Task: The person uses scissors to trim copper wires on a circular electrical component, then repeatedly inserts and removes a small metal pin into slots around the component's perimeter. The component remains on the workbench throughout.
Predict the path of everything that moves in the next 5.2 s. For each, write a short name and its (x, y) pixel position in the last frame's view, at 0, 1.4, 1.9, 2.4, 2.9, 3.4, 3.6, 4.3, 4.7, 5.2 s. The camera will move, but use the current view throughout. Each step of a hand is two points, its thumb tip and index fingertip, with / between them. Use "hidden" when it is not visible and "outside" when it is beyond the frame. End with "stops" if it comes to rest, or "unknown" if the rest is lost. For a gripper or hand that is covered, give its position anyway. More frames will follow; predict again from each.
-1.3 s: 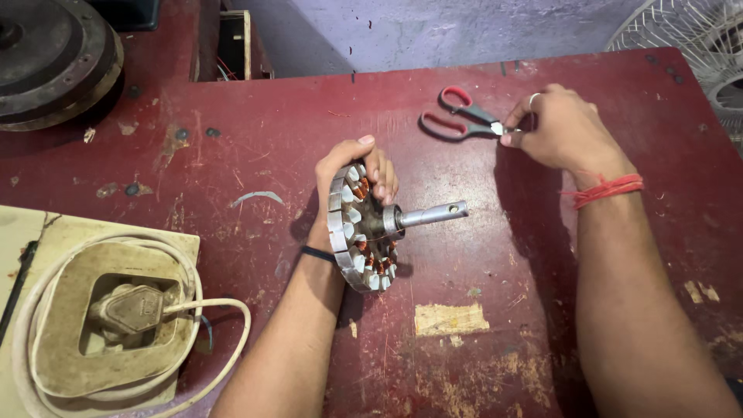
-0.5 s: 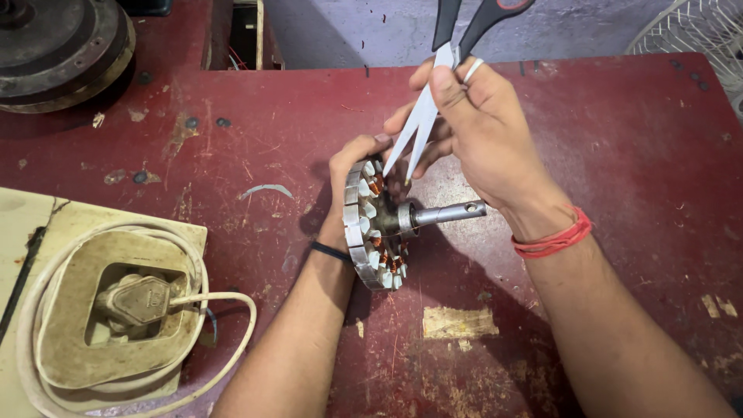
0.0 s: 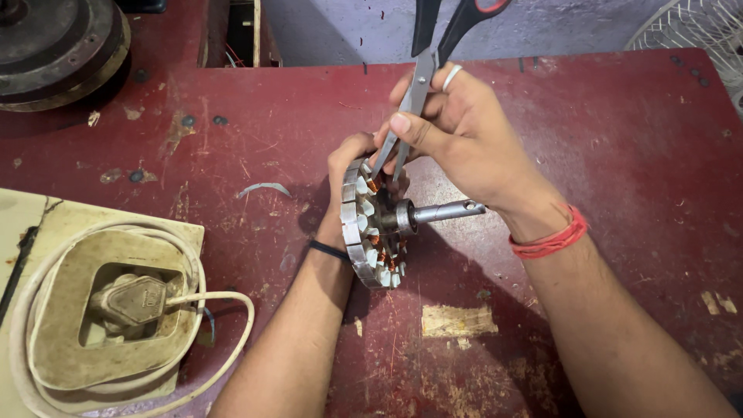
red and black handled scissors: (426, 67) (433, 85) (424, 75) (424, 78) (432, 86) (444, 86) (437, 73) (430, 83) (441, 77) (495, 82)
round motor stator with copper coils and shaft: (378, 222) (375, 221) (375, 221) (376, 222) (382, 220) (388, 222) (382, 219) (373, 223) (378, 219) (427, 193)
left hand: (369, 136)/(379, 156) (374, 136)/(380, 159) (368, 143)/(387, 150) (370, 138)/(387, 157) (387, 140)/(372, 164) (385, 145)/(377, 165) (373, 140)/(385, 158) (364, 144)/(387, 153) (381, 141)/(377, 160) (367, 135)/(365, 164)
right hand: (400, 120)/(399, 99) (402, 120)/(403, 124) (400, 108)/(400, 113) (400, 112)/(400, 117) (404, 122)/(409, 131) (408, 130)/(402, 143) (404, 111)/(396, 128) (402, 119)/(392, 135) (416, 106)/(404, 125) (493, 114)/(502, 105)

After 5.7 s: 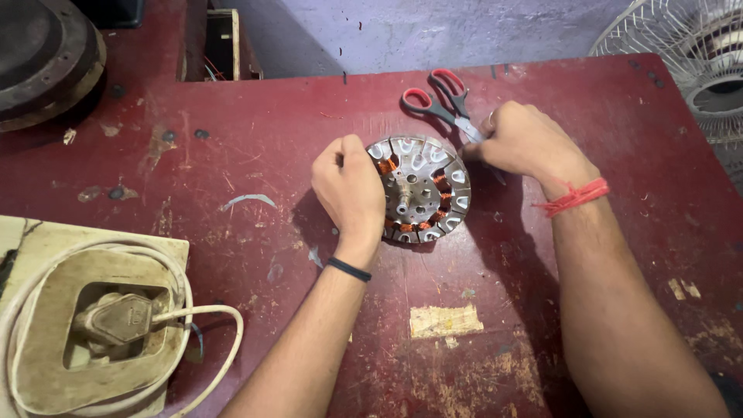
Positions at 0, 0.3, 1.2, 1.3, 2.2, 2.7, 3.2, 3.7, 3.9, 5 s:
round motor stator with copper coils and shaft: (414, 189) (423, 195) (428, 195) (427, 195) (433, 193) (435, 194) (435, 193) (433, 195) (432, 196) (420, 195)
left hand: (348, 142)/(355, 165) (378, 132)/(375, 164) (410, 162)/(435, 167) (417, 169)/(435, 172) (440, 187)/(430, 174) (449, 188)/(437, 179) (436, 163)/(436, 159) (411, 172)/(441, 140) (405, 174)/(442, 143) (411, 146)/(437, 157)
right hand: (470, 153)/(490, 149) (488, 141)/(494, 140) (491, 222)/(486, 219) (503, 224)/(499, 225) (493, 156)/(483, 155) (489, 141)/(485, 138) (460, 140)/(453, 140) (462, 141)/(446, 120) (462, 168)/(445, 100) (473, 198)/(476, 201)

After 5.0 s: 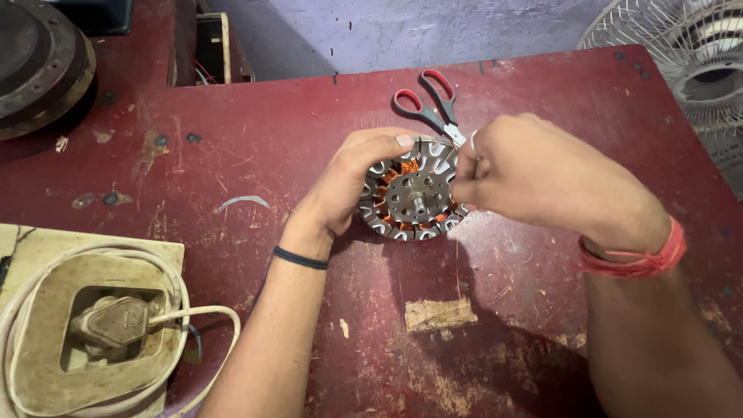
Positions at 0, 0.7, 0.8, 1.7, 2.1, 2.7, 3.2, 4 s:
round motor stator with copper coils and shaft: (414, 189) (420, 189) (420, 189) (423, 189) (422, 188) (417, 184) (417, 175) (417, 176)
left hand: (404, 140)/(430, 152) (416, 166)/(441, 133) (414, 168)/(441, 138) (433, 181)/(426, 164) (433, 176)/(420, 173) (425, 166)/(422, 156) (404, 139)/(407, 139) (413, 157)/(410, 152)
right hand: (466, 191)/(470, 194) (456, 185)/(453, 192) (461, 186)/(461, 192) (439, 293)/(449, 286) (397, 311)/(435, 301) (460, 191)/(459, 159) (432, 157)/(421, 142) (427, 157)/(420, 147)

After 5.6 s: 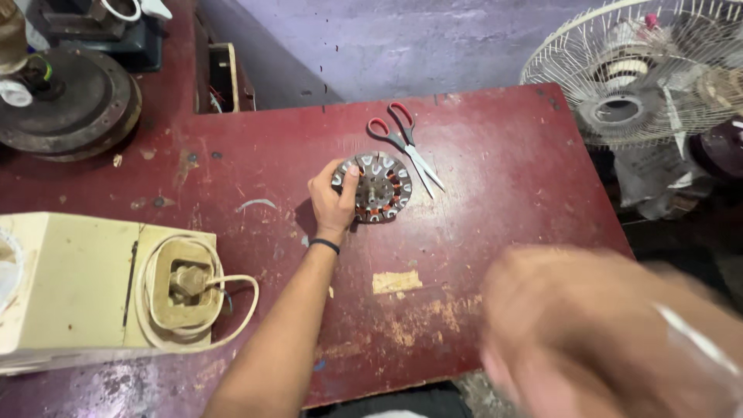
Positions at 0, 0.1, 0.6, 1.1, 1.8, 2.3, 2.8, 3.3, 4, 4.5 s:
round motor stator with copper coils and shaft: (373, 187) (382, 194) (381, 193) (384, 189) (382, 189) (386, 189) stops
left hand: (357, 169)/(354, 168) (363, 171)/(358, 168) (366, 172)/(357, 180) (370, 167)/(360, 175) (361, 170)/(359, 150) (393, 216)/(387, 218) (371, 172)/(387, 192) (377, 156)/(387, 183) (382, 171)/(384, 195) (380, 186)/(371, 204)

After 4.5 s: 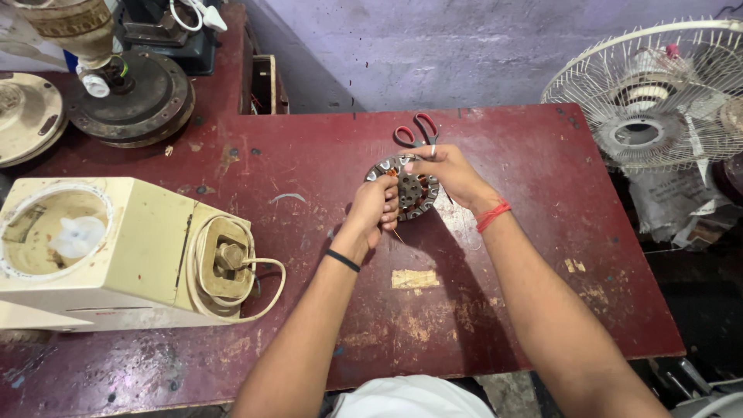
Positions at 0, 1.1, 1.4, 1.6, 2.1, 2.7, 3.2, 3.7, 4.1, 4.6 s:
left hand: (393, 179)/(383, 196) (394, 219)/(410, 212) (394, 225)/(410, 218) (398, 228)/(413, 220) (402, 208)/(412, 211) (401, 237)/(412, 235) (389, 238)/(395, 250) (395, 199)/(407, 203) (399, 302)/(410, 310) (402, 181)/(400, 194)
right hand: (409, 169)/(400, 157) (409, 182)/(406, 165) (410, 178)/(408, 165) (408, 175)/(408, 167) (404, 174)/(404, 169) (404, 174)/(406, 171) (412, 184)/(410, 148) (408, 182)/(404, 152) stops

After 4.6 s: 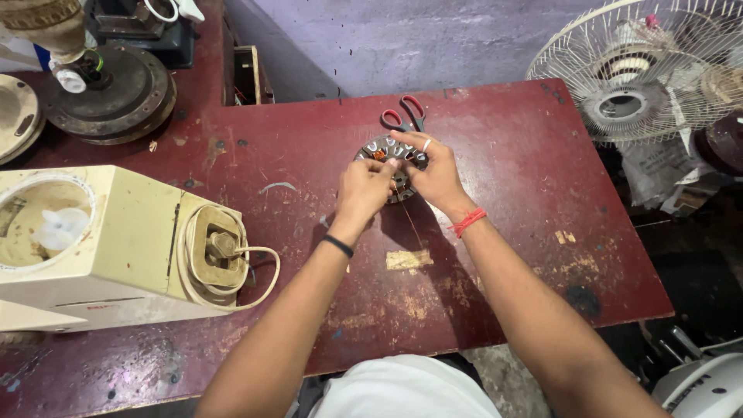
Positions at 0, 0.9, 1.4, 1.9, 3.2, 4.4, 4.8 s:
left hand: (393, 164)/(392, 178) (391, 191)/(400, 199) (380, 143)/(390, 157) (387, 143)/(395, 159) (385, 173)/(392, 189) (377, 221)/(389, 218) (383, 230)/(394, 229)
right hand: (400, 164)/(393, 133) (397, 169)/(390, 156) (402, 154)/(416, 124) (401, 151)/(398, 126) (397, 155)/(398, 147) stops

